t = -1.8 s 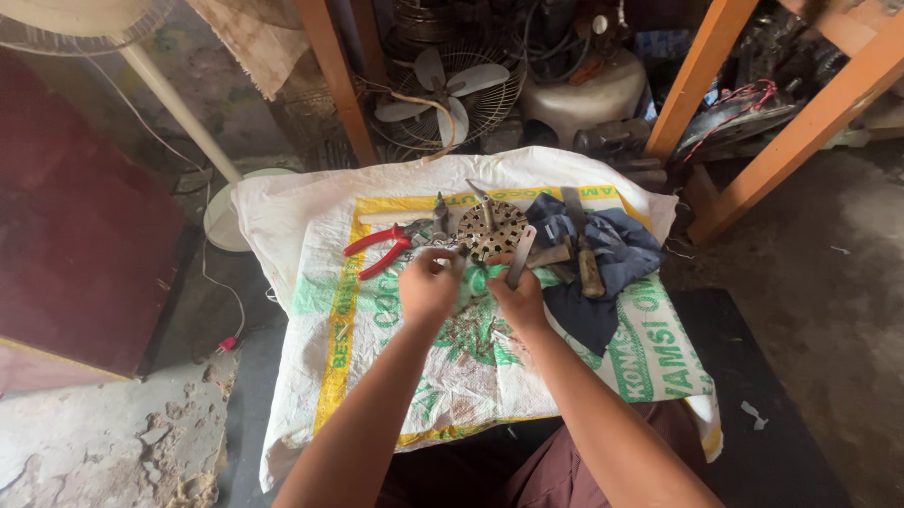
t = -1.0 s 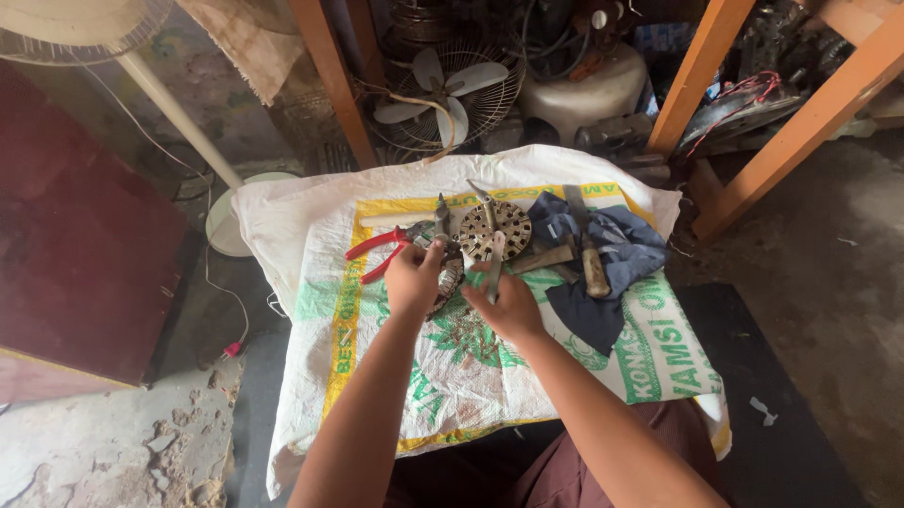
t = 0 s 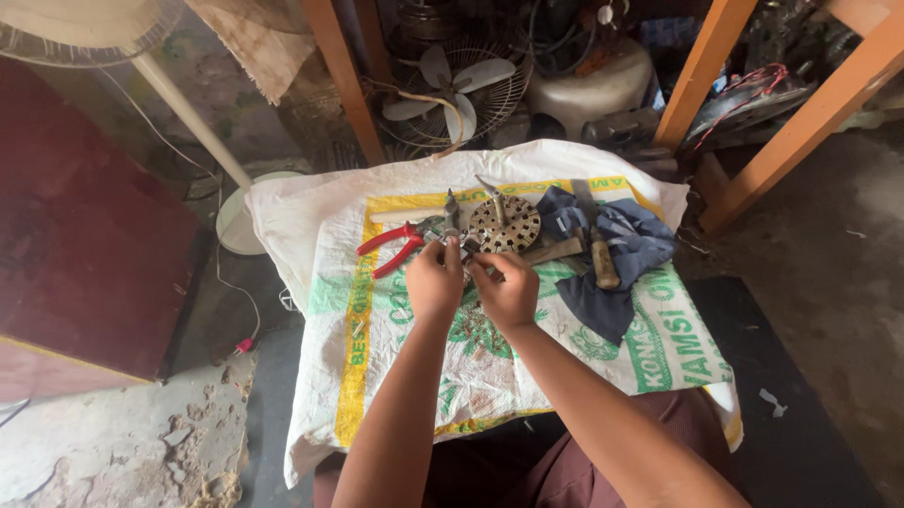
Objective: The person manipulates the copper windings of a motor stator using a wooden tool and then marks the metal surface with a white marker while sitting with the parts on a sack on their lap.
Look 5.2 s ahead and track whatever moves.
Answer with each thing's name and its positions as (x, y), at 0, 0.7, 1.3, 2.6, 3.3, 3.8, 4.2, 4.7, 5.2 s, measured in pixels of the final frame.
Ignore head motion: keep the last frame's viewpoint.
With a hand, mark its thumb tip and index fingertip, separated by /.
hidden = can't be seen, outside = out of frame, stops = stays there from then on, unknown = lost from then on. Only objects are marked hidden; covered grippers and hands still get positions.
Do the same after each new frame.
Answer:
ring-shaped motor stator: (460, 257) (462, 257) (461, 260) (463, 258) (466, 257) (460, 255) (451, 266) (453, 274) (453, 274)
left hand: (453, 239)/(448, 257) (450, 236)/(447, 256) (450, 238)/(448, 250) (450, 238)/(448, 255) (452, 240)/(448, 257) (448, 236)/(441, 246) (427, 242)/(425, 236) (435, 247)/(418, 235) (406, 265)/(397, 249)
right hand: (474, 263)/(475, 254) (463, 266)/(474, 269) (474, 269)/(475, 267) (478, 270)/(476, 270) (464, 269)/(465, 268) (487, 286)/(486, 283) (488, 285)/(490, 283) (488, 285)/(488, 283) (484, 287)/(477, 261)

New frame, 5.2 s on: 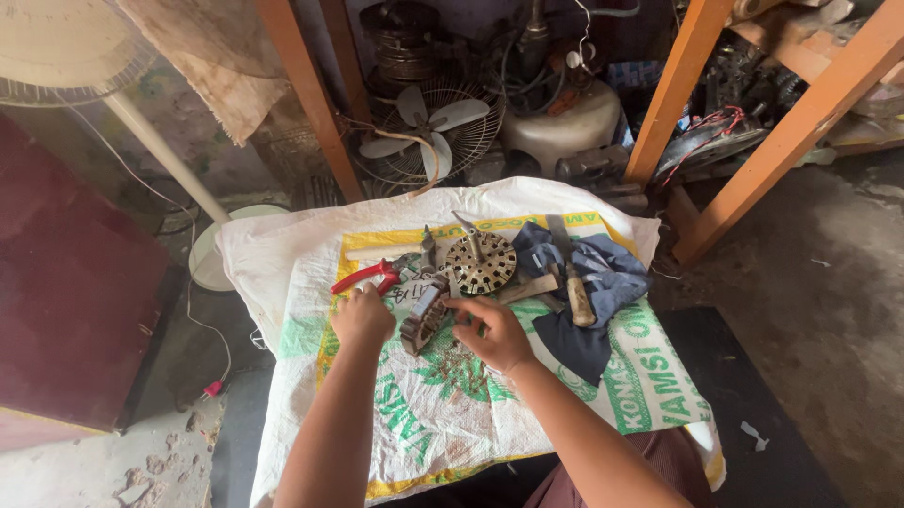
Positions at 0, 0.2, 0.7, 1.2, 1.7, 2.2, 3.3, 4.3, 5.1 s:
red-handled cutting pliers: (370, 278) (369, 279) (366, 251) (475, 254) (468, 320) (471, 318) (469, 327) (468, 320) (541, 283)
left hand: (378, 308)/(370, 291) (376, 304)/(374, 301) (364, 251)/(353, 264) (459, 242)/(464, 263) (425, 275)/(415, 286) (414, 277)/(408, 289) (414, 281)/(408, 296) (421, 279)/(414, 284) (419, 278)/(412, 290)
right hand: (456, 330)/(448, 304) (454, 332)/(446, 302) (455, 326)/(451, 304) (482, 280)/(462, 272) (478, 349)/(456, 316) (498, 343)/(474, 314) (500, 357)/(481, 336) (493, 338)/(494, 339) (534, 307)/(520, 282)

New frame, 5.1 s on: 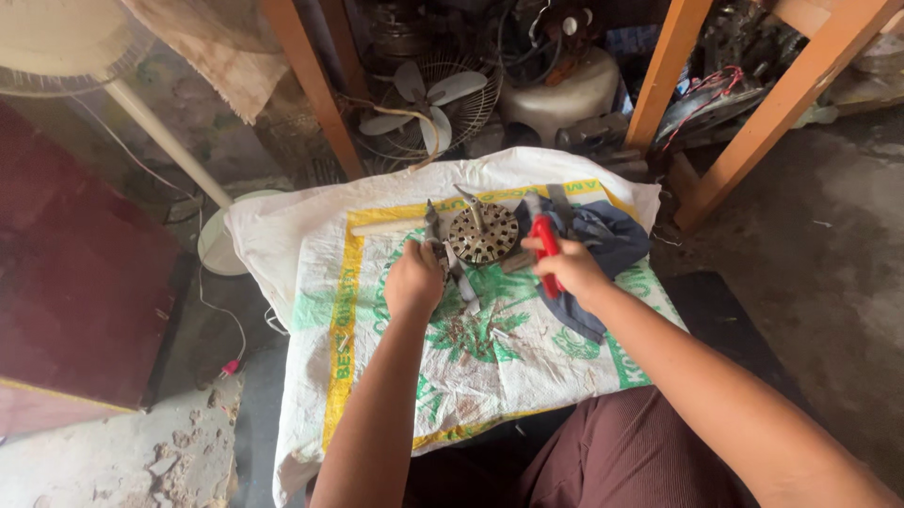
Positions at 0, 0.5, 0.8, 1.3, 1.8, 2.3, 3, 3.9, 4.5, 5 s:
ring-shaped motor stator: (436, 271) (435, 272) (436, 284) (442, 285) (450, 273) (442, 285) (436, 291) stops
flat metal blade: (465, 286) (465, 286) (465, 286) (501, 279) (505, 269) (484, 265) (464, 271) (459, 269) (459, 267) (441, 293)
red-handled cutting pliers: (545, 246) (529, 249) (543, 265) stops
left hand: (426, 245)/(420, 257) (423, 244)/(420, 257) (424, 247)/(422, 262) (438, 251)/(431, 261) (467, 287)/(451, 254) (461, 311)/(442, 283) (450, 329)/(412, 281) (449, 329)/(416, 285) (453, 330)/(412, 279) (452, 332)/(409, 267)
right hand: (539, 269)/(525, 246) (536, 279)/(539, 258) (472, 317)/(466, 297) (502, 280)/(500, 264) (493, 279)/(493, 269) (488, 281)/(496, 278) (484, 283)/(480, 262) (489, 290)/(478, 273) (490, 276)/(490, 275) (468, 298)/(466, 290)

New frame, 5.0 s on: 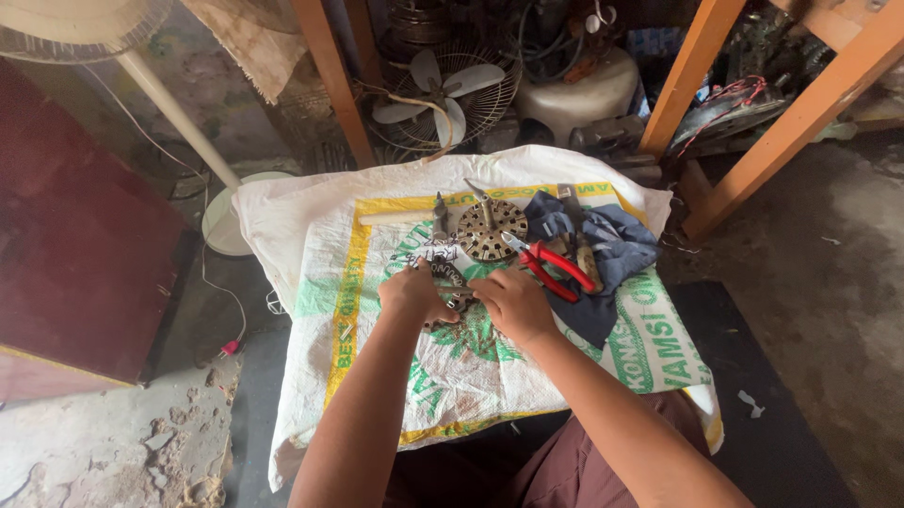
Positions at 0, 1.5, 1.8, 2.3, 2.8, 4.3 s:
flat metal blade: (459, 291) (454, 295) (455, 296) (456, 293) (451, 290) (503, 270)
right hand: (475, 293)/(474, 286) (473, 300)/(456, 293) (476, 304)/(457, 295) (477, 303)/(459, 293) (477, 301)/(457, 292) (476, 280)/(483, 271)

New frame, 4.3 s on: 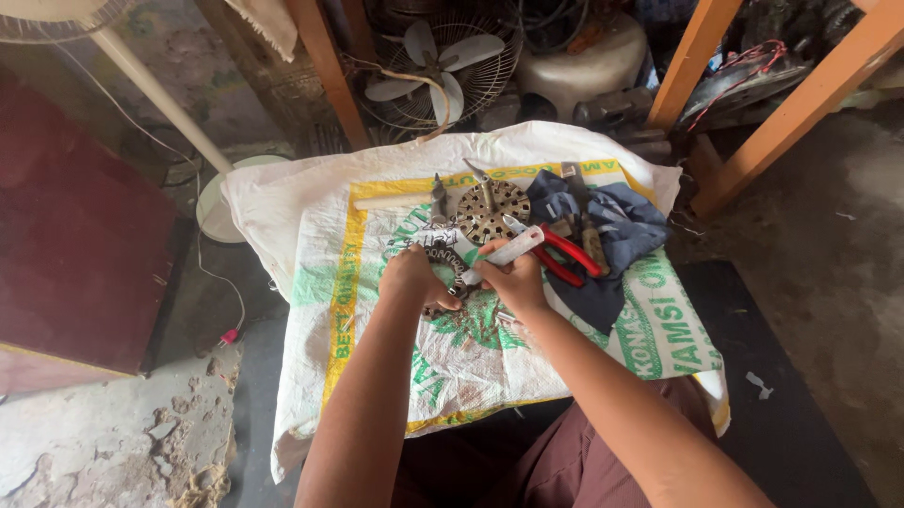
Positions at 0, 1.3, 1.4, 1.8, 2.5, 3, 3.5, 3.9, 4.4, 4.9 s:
flat metal blade: (506, 254) (513, 247) (512, 246) (510, 247) (499, 231) (470, 237) (461, 249) stops
left hand: (457, 309)/(416, 262) (463, 277)/(414, 242) (462, 276)/(412, 241) (463, 276)/(414, 243) (465, 282)/(412, 243) (464, 314)/(416, 251) (459, 291)/(411, 262) (455, 294)/(408, 258) stops
right hand: (478, 265)/(485, 256) (479, 263)/(482, 259) (477, 263)/(480, 261) (476, 264)/(478, 262) (477, 260)/(491, 240) (475, 264)/(480, 235) (470, 268)/(471, 242) (466, 276)/(463, 244) stops

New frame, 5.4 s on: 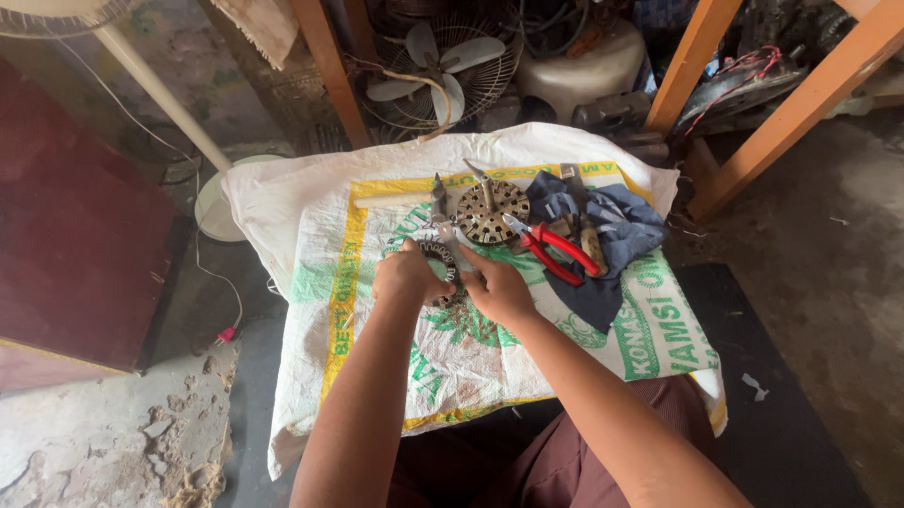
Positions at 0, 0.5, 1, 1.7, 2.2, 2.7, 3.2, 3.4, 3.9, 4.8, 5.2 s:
left hand: (455, 294)/(407, 251) (456, 293)/(407, 251) (455, 294)/(406, 251) (456, 291)/(406, 251) (455, 293)/(406, 256) (454, 289)/(405, 247) (424, 258)/(396, 251) (426, 258)/(398, 247) (428, 261)/(403, 227) stops
right hand: (464, 277)/(461, 243) (464, 277)/(465, 240) (466, 277)/(463, 242) (466, 275)/(464, 244) (465, 269)/(464, 243) (465, 272)/(464, 243) (465, 268)/(463, 241) (463, 266)/(462, 240) stops

